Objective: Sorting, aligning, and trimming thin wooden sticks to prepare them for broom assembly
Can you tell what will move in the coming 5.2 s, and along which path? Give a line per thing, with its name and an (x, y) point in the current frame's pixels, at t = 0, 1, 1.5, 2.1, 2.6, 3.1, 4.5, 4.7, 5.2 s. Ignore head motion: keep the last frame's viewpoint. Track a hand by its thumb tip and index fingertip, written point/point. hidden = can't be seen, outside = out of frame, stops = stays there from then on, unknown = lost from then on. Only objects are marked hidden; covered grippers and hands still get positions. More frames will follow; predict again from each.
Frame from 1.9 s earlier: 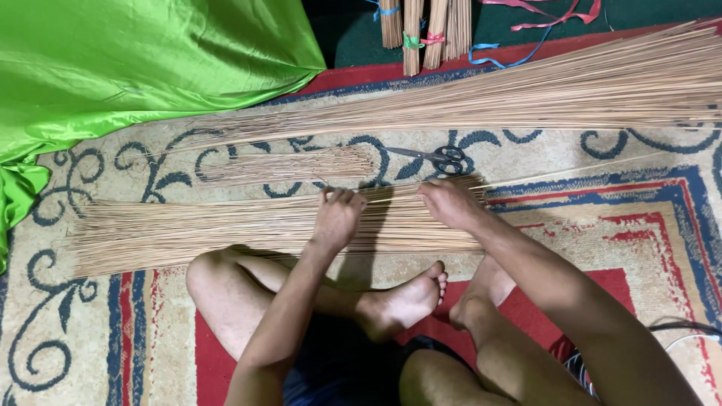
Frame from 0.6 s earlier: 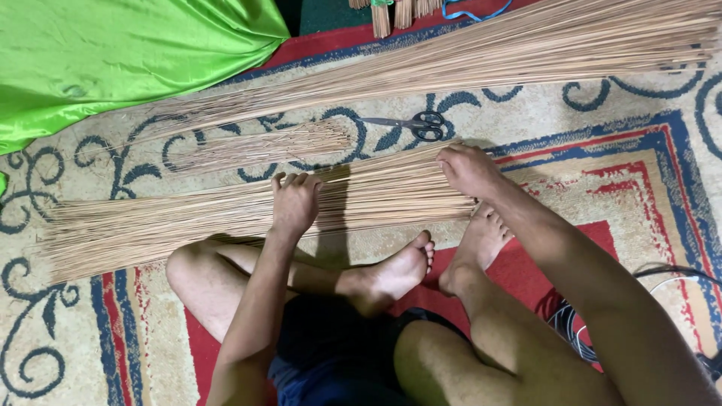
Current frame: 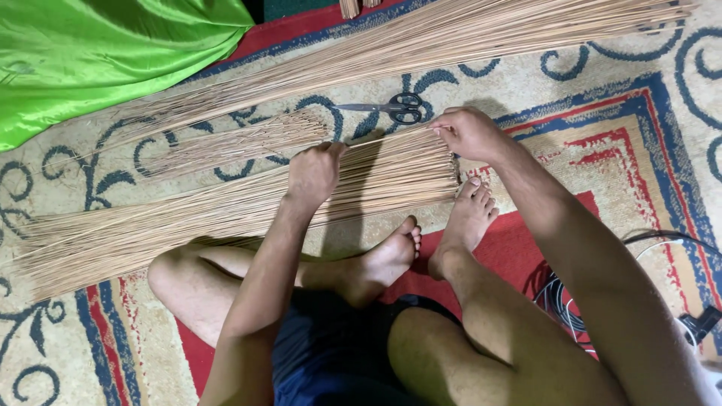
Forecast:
pair of thin wooden sticks: (265, 171) (265, 185) (265, 173) (263, 174) (263, 173) (267, 176) (348, 167) (363, 162) (387, 163)
left hand: (338, 160)/(339, 163) (341, 166)/(345, 166) (333, 152)/(335, 153) (331, 151)/(334, 152) (334, 148)/(338, 150) (340, 149)/(345, 151) (352, 172)/(359, 174) (348, 171)/(347, 171) (359, 177)/(361, 177)
right hand: (437, 134)/(432, 132) (440, 145)/(439, 143) (433, 109)/(438, 97) (436, 104)/(442, 86) (440, 101)/(446, 87) (442, 98)/(449, 84) (398, 162)/(385, 160) (407, 160)/(397, 157) (391, 169)/(379, 166)

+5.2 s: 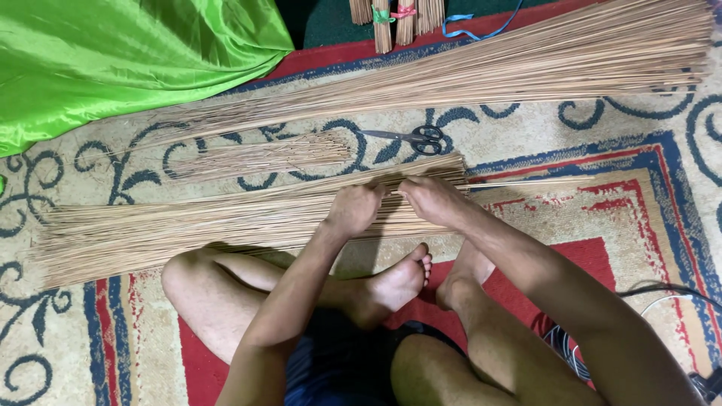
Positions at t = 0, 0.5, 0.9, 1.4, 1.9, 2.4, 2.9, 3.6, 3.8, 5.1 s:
pair of thin wooden sticks: (406, 191) (442, 183) (469, 178) (493, 181) (518, 183) (530, 186) (535, 186) (532, 194) (529, 193) (502, 192)
left hand: (378, 201)/(379, 202) (367, 199)/(371, 199) (355, 196)/(356, 198) (359, 199)/(362, 199) (375, 204)/(376, 203) (370, 203)/(372, 202) (357, 201)/(361, 198) (373, 205)/(376, 204) (363, 203)/(368, 201) (329, 176)/(330, 164)
right hand: (409, 197)/(398, 193) (411, 193)/(405, 193) (430, 188)/(425, 188) (433, 190)/(424, 188) (417, 192)/(400, 192) (416, 196)/(413, 196) (453, 187)/(451, 191) (406, 199)/(405, 204) (410, 199)/(407, 202) (372, 182)/(371, 191)

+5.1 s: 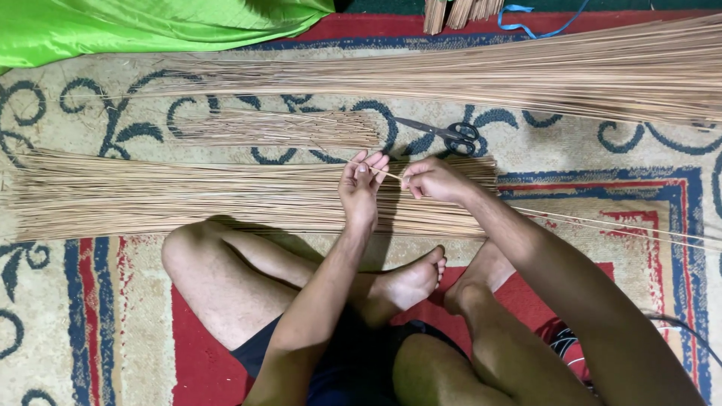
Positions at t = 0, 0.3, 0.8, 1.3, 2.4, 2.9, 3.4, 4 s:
black-handled scissors: (443, 133) (443, 133) (439, 136) (417, 130) (372, 142) (368, 143) (370, 138) (431, 137)
pair of thin wooden sticks: (547, 215) (539, 212) (531, 208) (514, 212) (512, 205) (513, 204) (521, 206) (545, 220)
left hand: (361, 167)/(363, 153) (355, 171)/(358, 161) (352, 173)/(353, 160) (348, 159)/(349, 147) (358, 157)/(366, 148) (357, 159)/(364, 150) stops
right hand: (407, 180)/(404, 189) (429, 162)/(428, 164) (456, 151)/(460, 139) (428, 169)/(439, 146) (386, 155)/(400, 141) (390, 149)/(395, 138) (394, 152)/(406, 138) (442, 145)/(445, 140)

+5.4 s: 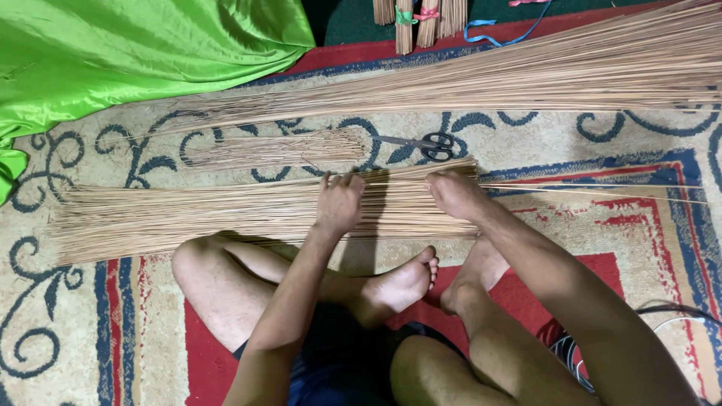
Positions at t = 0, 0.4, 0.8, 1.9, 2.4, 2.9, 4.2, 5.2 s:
pair of thin wooden sticks: (525, 188) (496, 186) (467, 182) (368, 188) (322, 193) (300, 191) hidden hidden
left hand: (358, 190)/(362, 188) (352, 193)/(359, 190) (385, 198)/(379, 192) (349, 193)/(347, 192) (357, 195)/(358, 198) (348, 188)/(347, 189) (358, 199)/(347, 177) (330, 180)/(324, 166)
right hand: (433, 191)/(428, 193) (423, 198)/(420, 192) (415, 194)/(410, 193) (441, 185)/(439, 186) (432, 186)/(424, 184) (475, 182)/(471, 180) (465, 142)/(481, 150) (382, 179)/(380, 170)

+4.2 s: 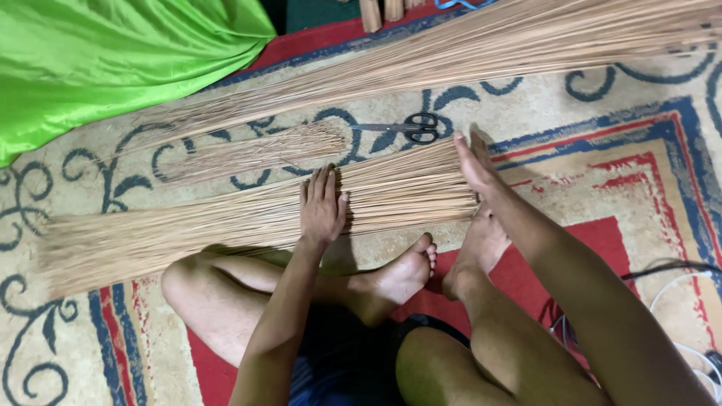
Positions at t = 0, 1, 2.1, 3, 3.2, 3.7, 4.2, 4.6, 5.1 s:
long thin wooden sticks: hidden hidden hidden (310, 93) (321, 114) (331, 154) (349, 168) (325, 180) (303, 185)
left hand: (347, 196)/(334, 174) (315, 178)/(308, 165) (273, 116)/(276, 98) (310, 110)/(305, 101) (316, 127)/(320, 124) (300, 168)/(305, 164) (336, 174)/(338, 171) (371, 177)/(368, 174) (318, 186)/(316, 185)
right hand: (452, 124)/(471, 128) (370, 171)/(367, 161) (328, 94)/(327, 83) (322, 101)/(321, 96) (327, 118)/(331, 116) (415, 135)/(417, 133) (425, 156)/(428, 154) (410, 171)/(413, 169) (458, 159)/(462, 158)

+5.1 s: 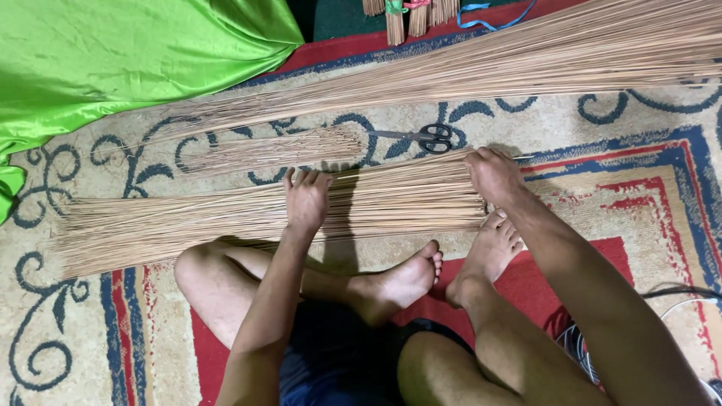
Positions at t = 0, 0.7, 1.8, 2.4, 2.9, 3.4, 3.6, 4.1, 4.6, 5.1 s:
long thin wooden sticks: (316, 180) (283, 185) (283, 191) (281, 190) (280, 187) (262, 171) (261, 173) (266, 176) stops
left hand: (331, 182)/(328, 182) (383, 181)/(390, 178) (377, 184)/(377, 184) (377, 181)/(377, 180) (366, 183)/(369, 182) (372, 164)/(379, 155) (366, 165)/(382, 156) (376, 166)/(381, 161) (376, 167)/(382, 165) (382, 165)/(385, 168)
right hand: (467, 167)/(471, 166) (461, 171)/(457, 172) (466, 184)/(462, 177) (469, 180)/(463, 173) (471, 169)/(466, 155) (480, 153)/(479, 144) (482, 147)/(484, 139) stops

